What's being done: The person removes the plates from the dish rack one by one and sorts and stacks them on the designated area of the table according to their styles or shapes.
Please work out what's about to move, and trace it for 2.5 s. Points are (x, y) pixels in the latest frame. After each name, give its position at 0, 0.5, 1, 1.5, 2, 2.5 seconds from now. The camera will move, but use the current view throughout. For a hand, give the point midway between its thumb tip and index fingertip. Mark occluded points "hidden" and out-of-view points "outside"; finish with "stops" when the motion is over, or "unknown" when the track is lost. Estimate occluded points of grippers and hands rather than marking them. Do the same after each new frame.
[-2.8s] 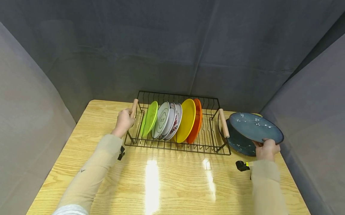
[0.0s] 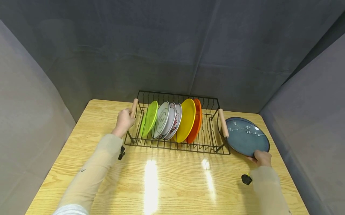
right hand: (264, 154) (264, 152) (263, 151) (264, 151) (265, 127) (239, 108)

